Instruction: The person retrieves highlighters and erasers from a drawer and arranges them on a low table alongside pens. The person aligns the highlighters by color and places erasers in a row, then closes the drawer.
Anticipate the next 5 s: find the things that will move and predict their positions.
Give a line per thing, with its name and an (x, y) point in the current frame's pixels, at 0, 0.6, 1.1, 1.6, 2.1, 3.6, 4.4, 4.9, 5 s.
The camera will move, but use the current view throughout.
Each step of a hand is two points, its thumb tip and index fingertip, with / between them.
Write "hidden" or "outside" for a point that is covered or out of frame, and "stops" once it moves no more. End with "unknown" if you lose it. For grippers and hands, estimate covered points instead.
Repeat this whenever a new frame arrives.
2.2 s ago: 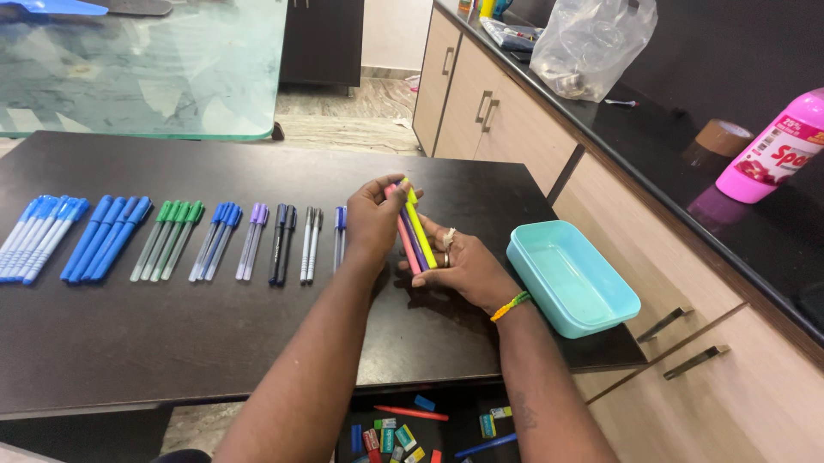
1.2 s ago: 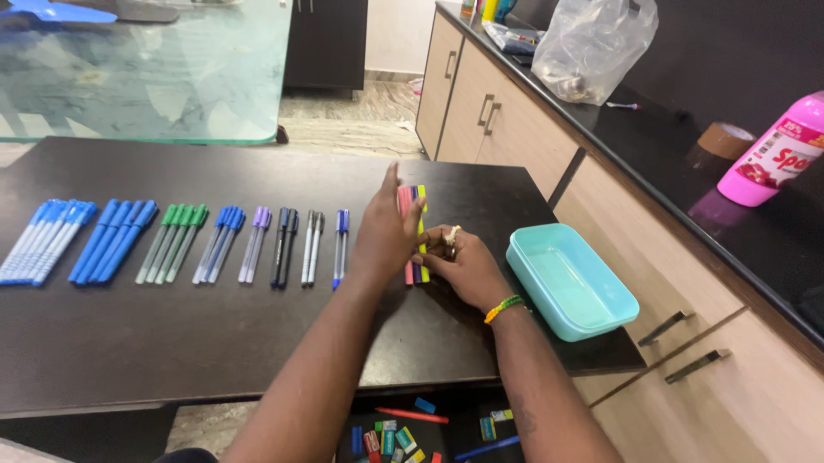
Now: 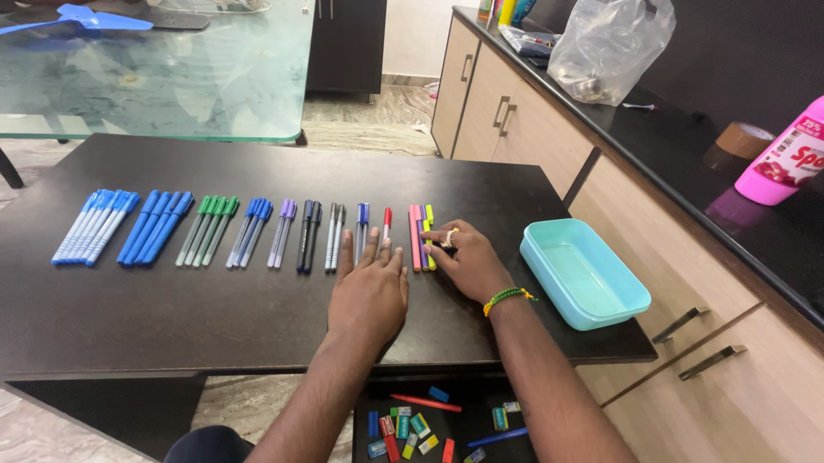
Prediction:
orange-red pen: (426, 403) (426, 403) (426, 403) (426, 403) (426, 403) (430, 404) (422, 411) (427, 440) (432, 440)
left hand: (403, 271)/(396, 248) (403, 269)/(394, 247) (404, 268)/(398, 241) (413, 271)/(416, 253) (408, 270)/(416, 256) (401, 428)/(415, 423) outside/(426, 441) (429, 459)/(418, 413) (426, 452)/(418, 408)
right hand: (426, 249)/(422, 234) (422, 252)/(418, 239) (425, 250)/(418, 234) (426, 252)/(415, 237) (426, 251)/(416, 239) (435, 426)/(420, 417) (450, 419)/(431, 399) (437, 431)/(434, 446) (440, 452)/(442, 431)

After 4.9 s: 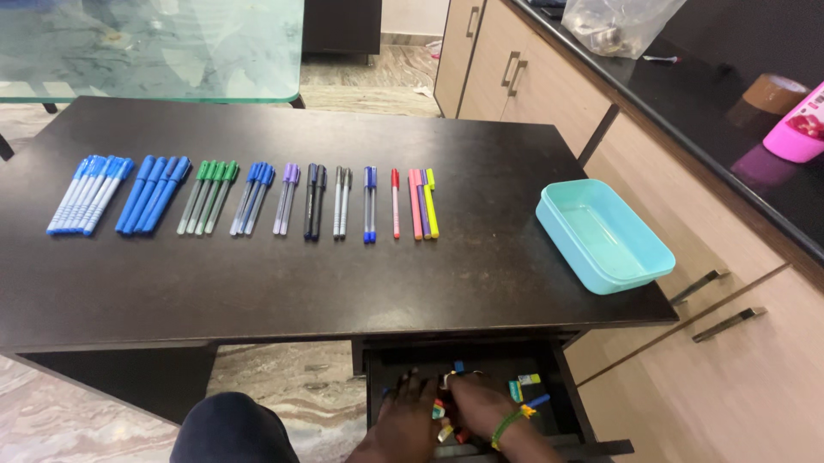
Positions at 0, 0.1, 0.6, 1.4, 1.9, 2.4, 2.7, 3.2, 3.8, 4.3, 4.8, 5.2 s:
orange-red pen: (440, 405) (446, 406) (467, 410) (452, 242) (451, 231) (448, 235) (450, 238) (442, 249) (423, 250) (428, 383) (420, 381) (411, 373)
left hand: (443, 423)/(431, 380) (441, 417)/(431, 375) (459, 402)/(466, 399) (417, 249)/(420, 239) (404, 236)/(406, 225) (401, 237)/(402, 225) (409, 247)/(408, 232) (434, 262)/(435, 242) (418, 257)/(428, 237) (418, 394)/(424, 397) (413, 394)/(417, 382) (407, 385)/(414, 381)
right hand: (452, 397)/(449, 412) (455, 417)/(456, 397) (490, 430)/(469, 413) (478, 250)/(468, 231) (491, 247)/(485, 231) (495, 248)/(492, 232) (491, 251)/(493, 236) (483, 253)/(480, 237) (478, 256)/(480, 235) (498, 405)/(492, 396) (463, 410)/(460, 397) (469, 393)/(456, 396)

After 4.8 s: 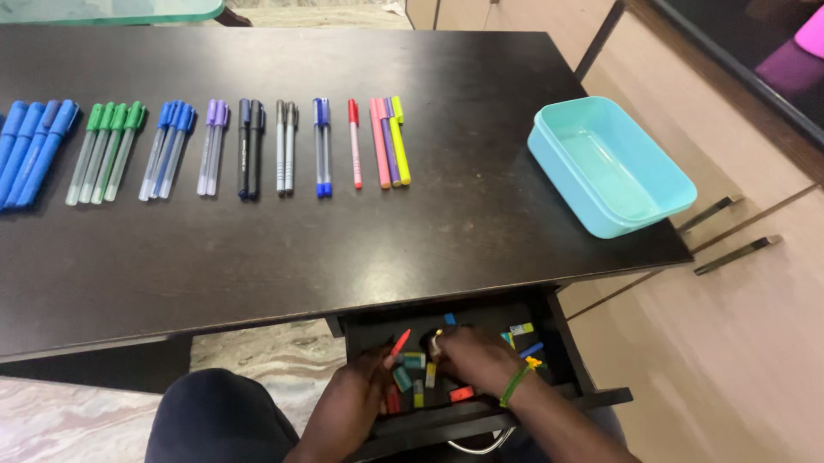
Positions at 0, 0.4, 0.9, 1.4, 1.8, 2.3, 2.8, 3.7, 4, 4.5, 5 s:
orange-red pen: (397, 349) (386, 341) (384, 344) (387, 345) (427, 375) (354, 230) (338, 210) (341, 207) (335, 207) (345, 203) (348, 205)
orange-red pen cap: (393, 400) (393, 400) (393, 400) (396, 395) (439, 379) (471, 156) (419, 148) (418, 156) (424, 155) (402, 169) (395, 184)
left hand: (389, 366)/(393, 350) (381, 356)/(389, 350) (375, 352)/(394, 357) (376, 359)/(390, 356) (420, 389)/(438, 366) (345, 251)/(360, 207) (323, 233)/(333, 199) (327, 231)/(331, 200) (322, 230)/(328, 196) (324, 233)/(330, 199) (329, 232)/(331, 204)
right hand: (446, 373)/(442, 360) (451, 357)/(437, 360) (384, 397)/(385, 397) (400, 403)/(403, 384) (431, 399)/(423, 380) (472, 160)/(464, 141) (408, 162)/(408, 146) (420, 160)/(428, 137) (429, 155)/(430, 130) (407, 177)/(410, 148) (400, 194)/(397, 169)

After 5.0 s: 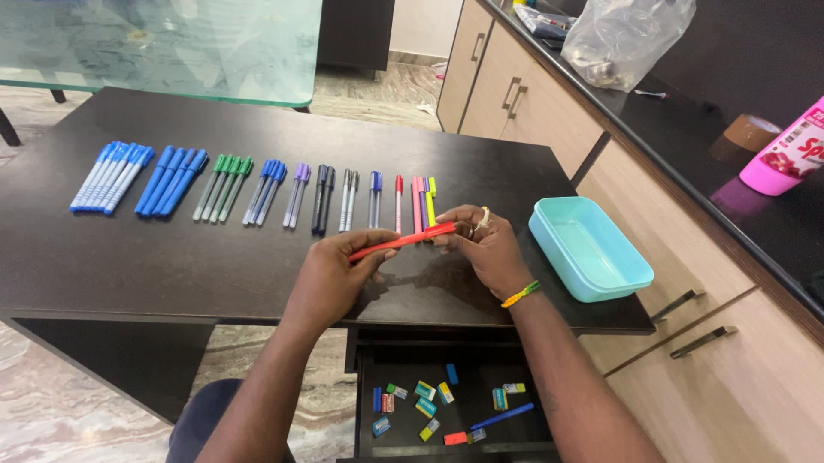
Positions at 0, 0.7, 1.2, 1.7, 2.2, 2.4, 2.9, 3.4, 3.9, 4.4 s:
orange-red pen: (404, 240) (401, 243) (400, 241) (401, 243) (401, 244) (400, 244) (401, 246) (400, 245) (420, 242) (466, 206)
orange-red pen cap: (440, 230) (435, 235) (436, 230) (438, 233) (437, 234) (438, 234) (435, 237) (434, 238) (449, 217) (484, 187)
left hand: (391, 256)/(394, 238) (388, 256)/(396, 237) (390, 255)/(395, 237) (390, 260)/(395, 236) (390, 260)/(395, 238) (390, 261)/(395, 238) (390, 260)/(395, 240) (390, 257)/(395, 239) (421, 264)/(416, 231) (450, 237)/(451, 207)
right hand: (442, 239)/(442, 221) (443, 230)/(442, 225) (443, 235)/(444, 217) (446, 236)/(449, 224) (444, 236)/(448, 222) (446, 237)/(448, 223) (444, 240)/(446, 226) (442, 240)/(445, 230) (458, 218)/(464, 198) (477, 200)/(493, 177)

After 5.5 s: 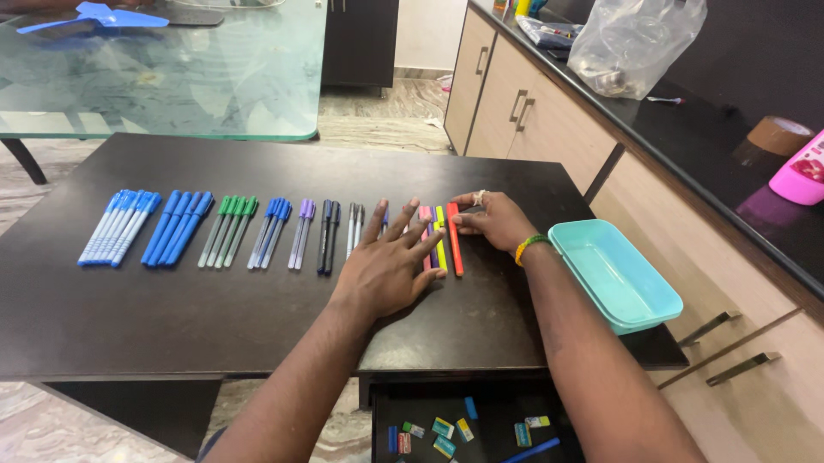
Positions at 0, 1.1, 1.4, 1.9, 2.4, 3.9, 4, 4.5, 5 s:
left hand: (444, 273)/(441, 225) (442, 236)/(438, 208) (438, 236)/(438, 208) (439, 235)/(440, 206) (438, 237)/(440, 209) (405, 219)/(411, 211) (411, 228)/(412, 219) (413, 236)/(410, 224) (414, 235)/(411, 220)

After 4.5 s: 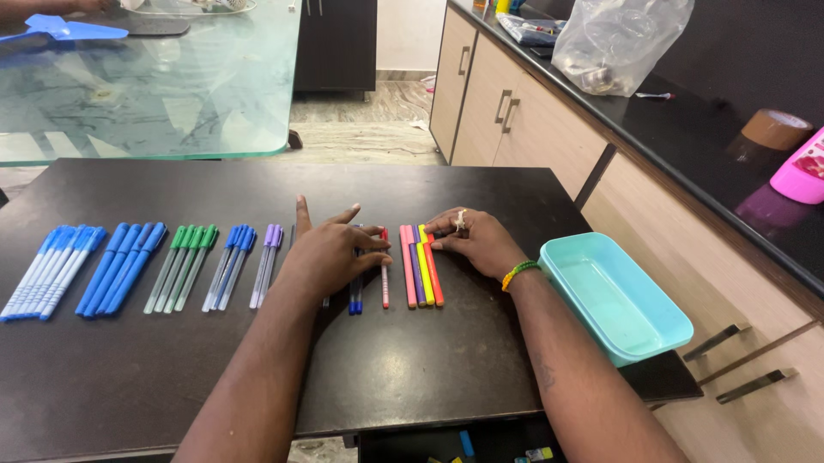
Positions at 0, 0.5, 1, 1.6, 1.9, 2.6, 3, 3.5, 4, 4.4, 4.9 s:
left hand: (389, 263)/(386, 248) (389, 262)/(386, 245) (414, 275)/(404, 233) (416, 285)/(406, 239) (431, 280)/(413, 228) (430, 287)/(412, 234) (433, 288)/(415, 236) (431, 288)/(414, 237) (430, 288)/(413, 235) (429, 287)/(416, 235) (441, 274)/(429, 213)
right hand: (435, 245)/(427, 231) (435, 246)/(427, 230) (433, 245)/(426, 230) (433, 245)/(425, 230) (432, 246)/(424, 231) (433, 245)/(425, 229) (433, 248)/(419, 206) (430, 243)/(420, 208) (432, 243)/(423, 204) (431, 242)/(425, 204) (430, 233)/(428, 198)

